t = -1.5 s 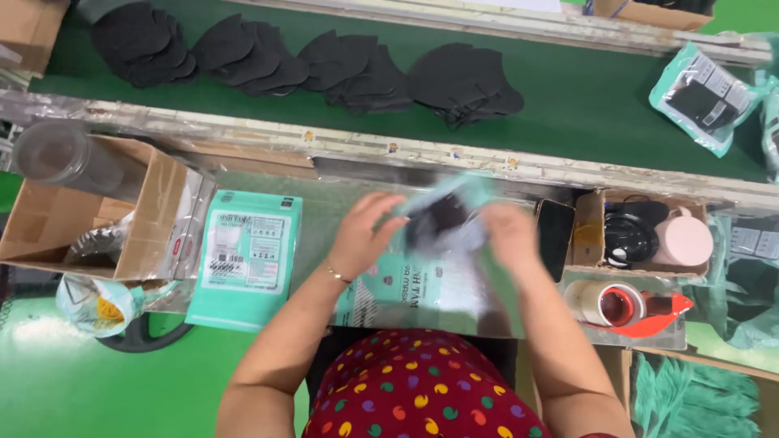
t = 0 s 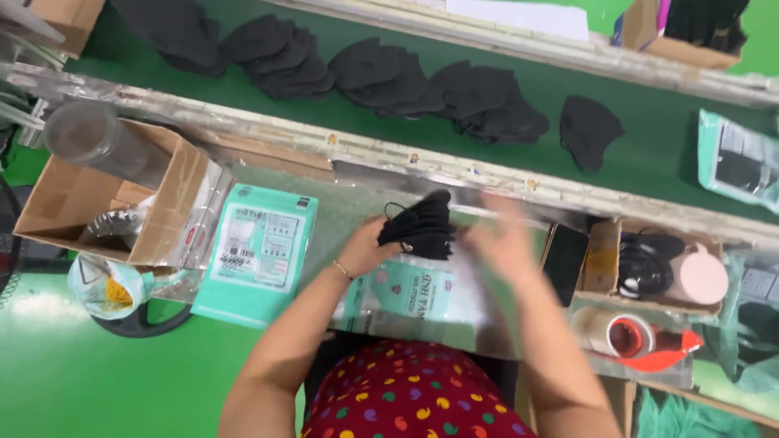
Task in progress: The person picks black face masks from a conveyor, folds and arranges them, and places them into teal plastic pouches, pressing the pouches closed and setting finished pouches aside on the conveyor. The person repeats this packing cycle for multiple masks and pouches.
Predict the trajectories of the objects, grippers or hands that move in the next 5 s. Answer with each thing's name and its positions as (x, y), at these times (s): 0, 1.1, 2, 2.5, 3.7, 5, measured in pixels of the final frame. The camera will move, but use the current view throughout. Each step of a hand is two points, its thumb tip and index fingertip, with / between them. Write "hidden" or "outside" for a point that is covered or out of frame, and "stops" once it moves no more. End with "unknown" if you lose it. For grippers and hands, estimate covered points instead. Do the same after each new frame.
stack of black masks: (420, 227) (428, 263) (430, 270) (437, 265) (429, 292) hidden
teal plastic pouch: (258, 252) (258, 252) (282, 240) (311, 232) (447, 300) (650, 176)
left hand: (402, 248)/(404, 227) (399, 263)/(405, 230) (307, 196)/(301, 181) (358, 245)/(364, 235) (458, 268)/(443, 260) (505, 146)/(498, 104)
right hand: (474, 235)/(485, 193) (410, 287)/(409, 248) (430, 275)/(433, 251) (422, 282)/(425, 261) (459, 294)/(465, 280) (615, 250)/(604, 246)

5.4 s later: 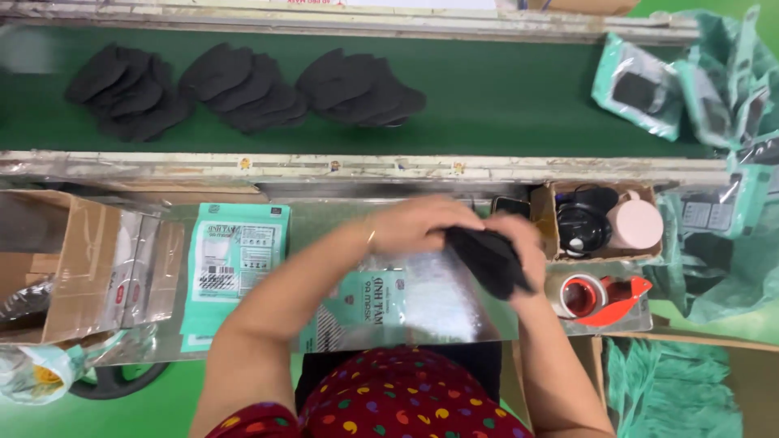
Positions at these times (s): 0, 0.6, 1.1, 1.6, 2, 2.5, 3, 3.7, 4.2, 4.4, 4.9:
stack of black masks: (487, 259) (408, 279) (436, 248) (428, 234) (398, 267) (364, 290) hidden hidden hidden hidden hidden
teal plastic pouch: (237, 268) (237, 268) (232, 263) (345, 249) (347, 297) (351, 290) (364, 306) (418, 240) (582, 81) stops
stack of black masks: (359, 88) (359, 88) (359, 88) (359, 88) (359, 88) (359, 88) (359, 88) (359, 88) (397, 93) (450, 249) (384, 260)
left hand: (440, 243)/(479, 227) (381, 281)/(395, 250) (252, 215)/(240, 210) (352, 286)/(367, 277) (359, 259)/(351, 250) (377, 249)/(372, 249) (380, 266)/(369, 262) (391, 214)/(392, 196) (407, 123)/(413, 107) (416, 248)/(447, 239) (394, 282)/(384, 208)
right hand: (485, 242)/(510, 210) (405, 275)/(410, 247) (427, 261)/(428, 254) (411, 257)/(410, 247) (386, 292)/(382, 271) (395, 296)/(383, 280) (393, 286)/(392, 260) (466, 236)/(464, 237) (472, 241)/(496, 219) (450, 253)/(466, 218) (401, 283)/(421, 230)

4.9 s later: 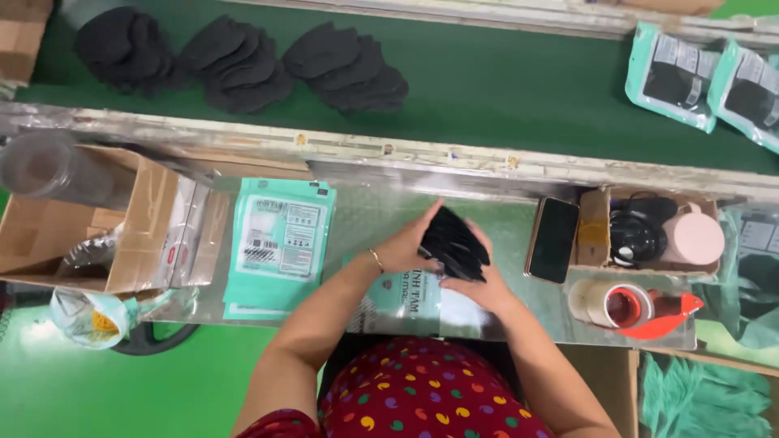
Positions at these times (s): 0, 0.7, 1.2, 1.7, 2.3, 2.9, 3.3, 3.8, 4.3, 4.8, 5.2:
stack of black masks: (454, 243) (458, 240) (472, 242) (435, 253) hidden hidden hidden hidden hidden hidden hidden
teal plastic pouch: (281, 243) (285, 232) (390, 230) (415, 269) (445, 287) (624, 170) (690, 96) stops
stack of black masks: (344, 67) (344, 67) (344, 67) (344, 67) (344, 67) (344, 67) (476, 98) (466, 239) (473, 242) (464, 240) (473, 230)
teal plastic pouch: hidden hidden (284, 241) (284, 241) (284, 241) (284, 241) (284, 241) (284, 241) (284, 241) (283, 227) (399, 221)
left hand: (438, 271)/(437, 195) (310, 188)/(301, 185) (401, 277)/(419, 268) (428, 227)/(429, 228) (449, 256)/(442, 249) (471, 141)/(464, 111) (468, 123)/(473, 117) (444, 281)/(442, 199) (312, 188)/(316, 178) (308, 186)/(296, 175) (398, 263)/(406, 257)
right hand: (444, 273)/(471, 221) (456, 258)/(462, 237) (447, 262)/(447, 248) (442, 279)/(437, 267) (450, 264)/(454, 263) (598, 227)/(597, 207) (530, 245)/(568, 216) (443, 271)/(454, 232) (455, 251)/(463, 229) (462, 264)/(458, 245) (458, 242)/(459, 251)

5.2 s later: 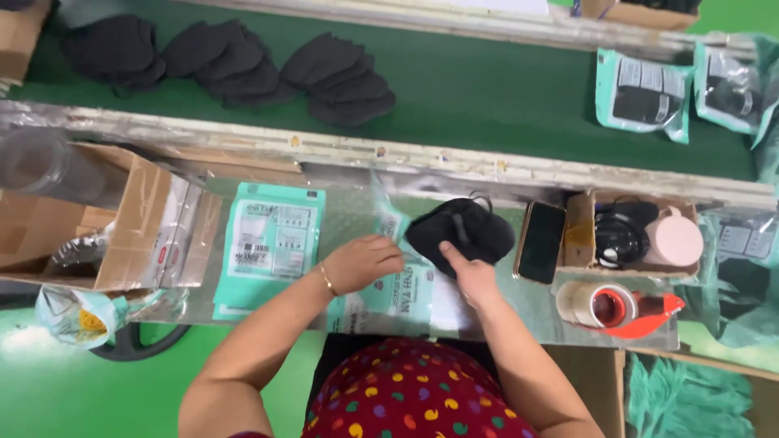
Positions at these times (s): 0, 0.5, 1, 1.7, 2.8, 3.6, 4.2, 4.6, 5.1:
stack of black masks: (460, 234) (434, 249) (403, 277) hidden hidden hidden hidden hidden hidden
teal plastic pouch: (387, 225) (397, 270) (417, 270) (535, 154) (597, 131) stops
stack of black masks: (338, 79) (338, 79) (338, 79) (338, 79) (430, 223) (430, 247) (437, 235) (436, 237) (414, 259)
teal plastic pouch: (270, 248) (270, 248) (270, 248) (270, 248) (270, 248) (272, 245) (335, 210) (360, 245) (386, 264)
left hand: (387, 269)/(395, 263) (399, 226)/(394, 229) (425, 248)/(413, 241) (389, 132)/(354, 68) (408, 279)/(401, 199) (294, 198)/(285, 187) (374, 248)/(381, 232) (399, 246)/(401, 220) (416, 240)/(417, 233)
right hand: (446, 248)/(447, 256) (430, 271)/(425, 261) (441, 261)/(450, 245) (533, 220)/(521, 211) (425, 271)/(456, 217) (438, 266)/(429, 253) (419, 261)/(422, 241) (424, 255)/(425, 239) (414, 286)/(418, 275)

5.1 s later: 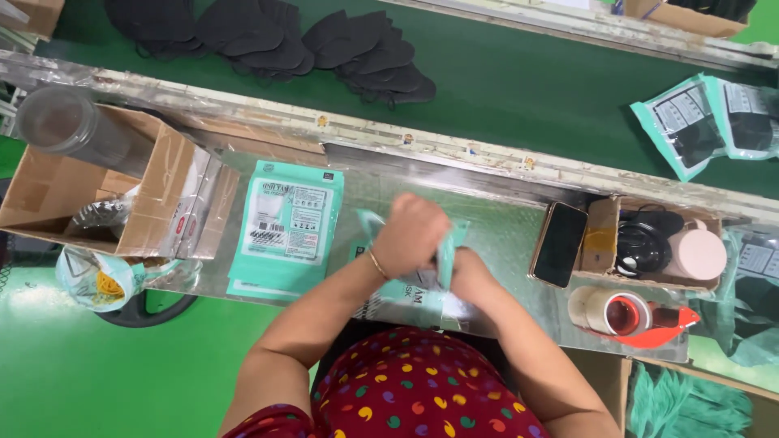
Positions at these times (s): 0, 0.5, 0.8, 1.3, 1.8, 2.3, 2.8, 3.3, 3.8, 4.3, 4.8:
stack of black masks: (438, 252) (413, 275) (414, 273) (418, 273) (422, 261) hidden hidden hidden hidden hidden hidden
teal plastic pouch: (414, 253) (420, 271) (422, 272) (427, 270) (431, 258) (710, 114) stops
stack of black masks: (368, 56) (368, 56) (368, 56) (368, 56) (368, 56) (371, 53) (452, 232) (430, 247) (455, 243) (472, 232) (435, 260)
teal plastic pouch: (286, 227) (286, 227) (286, 227) (286, 227) (286, 227) (286, 227) (286, 227) (286, 227) (288, 228) (412, 206) (446, 256)
left hand: (440, 232)/(442, 226) (443, 249)/(436, 245) (442, 249)/(437, 244) (447, 244)/(439, 240) (444, 237)/(431, 232) (403, 107)/(382, 41) (424, 257)/(439, 202) (410, 252)/(429, 222) (311, 182)/(300, 177) (390, 262)/(401, 254) (419, 230)/(416, 227)
right hand: (429, 279)/(434, 269) (448, 252)/(449, 251) (449, 249)/(449, 245) (449, 250)/(451, 245) (457, 251)/(467, 250) (509, 233)/(505, 216) (457, 256)/(468, 216) (430, 273)/(450, 223) (444, 259)/(440, 239) (451, 245)/(451, 233) (424, 275)/(424, 274)

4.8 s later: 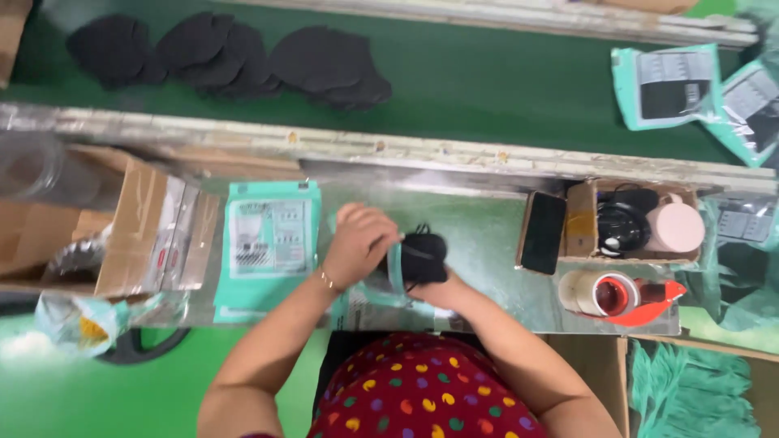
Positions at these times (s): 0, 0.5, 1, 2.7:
teal plastic pouch: (377, 265) (444, 278) (534, 302) outside
left hand: (392, 233)/(389, 230) (418, 257)/(423, 249) (430, 256)/(425, 251) (541, 139)/(544, 108)
right hand: (408, 276)/(409, 275) (400, 287)/(398, 282) (428, 261)/(429, 259) (744, 104)/(748, 118)

